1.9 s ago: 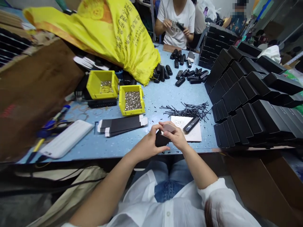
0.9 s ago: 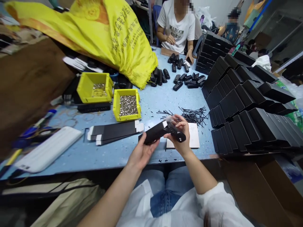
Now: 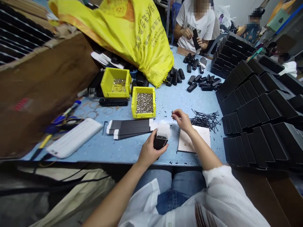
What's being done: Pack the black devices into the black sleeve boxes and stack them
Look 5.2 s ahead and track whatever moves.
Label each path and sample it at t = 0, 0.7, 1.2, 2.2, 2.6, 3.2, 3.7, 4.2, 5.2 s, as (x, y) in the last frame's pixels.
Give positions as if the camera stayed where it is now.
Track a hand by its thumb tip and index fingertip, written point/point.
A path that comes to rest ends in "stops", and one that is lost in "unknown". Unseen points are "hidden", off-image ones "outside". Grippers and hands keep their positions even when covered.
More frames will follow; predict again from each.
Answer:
black sleeve box: (160, 139) (168, 141) (302, 173) hidden hidden hidden hidden hidden hidden
black sleeve box: (134, 127) (134, 127) (134, 127) (134, 127) (141, 131) (153, 138) (164, 143) (167, 144) (147, 148)
left hand: (166, 145)/(157, 131) (174, 145)/(164, 124) (210, 143)/(204, 126) (289, 162)/(268, 131) unknown
right hand: (172, 117)/(171, 115) (171, 138)/(165, 133) (292, 186)/outside unknown

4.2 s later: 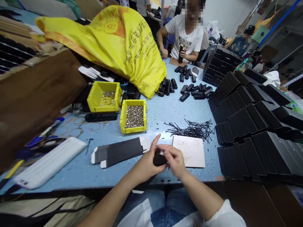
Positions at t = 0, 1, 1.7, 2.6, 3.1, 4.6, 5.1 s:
black sleeve box: (159, 161) (136, 168) (136, 168) (153, 164) (152, 165) (172, 161) outside
black oblong device: hidden (184, 133) (185, 145) (193, 151) (159, 157) hidden hidden
left hand: (166, 163)/(158, 135) (141, 121)/(141, 122) (170, 155)/(164, 155) (148, 167)/(161, 160) (157, 169)/(150, 149) (162, 152)/(157, 136) unknown
right hand: (163, 158)/(156, 149) (181, 135)/(185, 127) (189, 139)/(189, 138) (203, 147)/(199, 136) (161, 152)/(159, 141) (171, 185)/(181, 152) outside

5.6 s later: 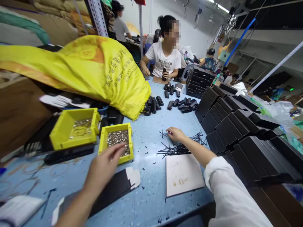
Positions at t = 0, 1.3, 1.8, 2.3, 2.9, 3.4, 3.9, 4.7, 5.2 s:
black sleeve box: (111, 190) (111, 190) (111, 190) (111, 190) (111, 190) (109, 192) (125, 200) (162, 217) (143, 196)
black oblong device: hidden (182, 176) (185, 179) (180, 183) (182, 185) (183, 181) (191, 176) (191, 176) (191, 179)
left hand: (128, 158)/(130, 154) (160, 189)/(154, 186) (164, 198)/(155, 200) (165, 202)/(159, 212) (162, 203)/(164, 200) (129, 191)/(124, 177) unknown
right hand: (170, 133)/(167, 131) (182, 167)/(182, 164) (187, 166)/(186, 167) (183, 169)/(182, 172) (185, 170)/(184, 172) (179, 176)/(183, 174) (169, 193)/(167, 181) (164, 210)/(155, 198) (188, 178)/(184, 170)

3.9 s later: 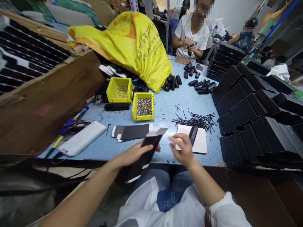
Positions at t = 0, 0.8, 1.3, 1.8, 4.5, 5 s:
black sleeve box: (146, 138) (167, 150) (157, 141) (157, 141) hidden hidden
black oblong device: (193, 136) (193, 136) (193, 138) (159, 134) hidden hidden
right hand: (174, 142)/(174, 133) (169, 147)/(164, 139) (191, 141)/(189, 135) (168, 119)/(168, 113) (167, 97)/(170, 89) (172, 104)/(175, 100)

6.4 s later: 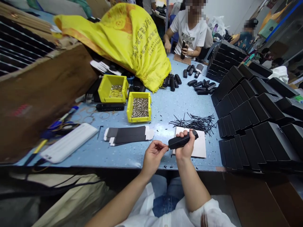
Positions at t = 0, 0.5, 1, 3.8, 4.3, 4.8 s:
black sleeve box: (130, 134) (130, 134) (130, 134) (166, 158) (143, 143) (150, 144)
black oblong device: (183, 139) (185, 144) (185, 147) (199, 145) (195, 148) (183, 147)
right hand: (189, 131)/(187, 133) (189, 135)/(189, 137) (180, 144)/(183, 141) (168, 162)/(164, 152) (191, 149)/(189, 143) (167, 130)/(169, 121)

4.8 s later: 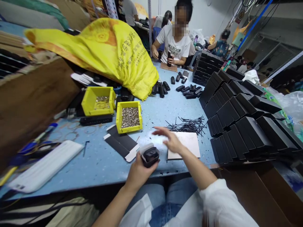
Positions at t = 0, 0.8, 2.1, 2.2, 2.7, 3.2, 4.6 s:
black sleeve box: (145, 153) (156, 153) outside (298, 133) outside hidden hidden
black sleeve box: (122, 143) (122, 143) (122, 143) (122, 143) (122, 143) hidden (124, 155)
black oblong device: (177, 150) (157, 151) hidden hidden hidden hidden hidden
right hand: (160, 136)/(162, 127) (162, 144)/(159, 140) outside (302, 137)/outside outside (161, 162)/(156, 160) (165, 117)/(163, 112)

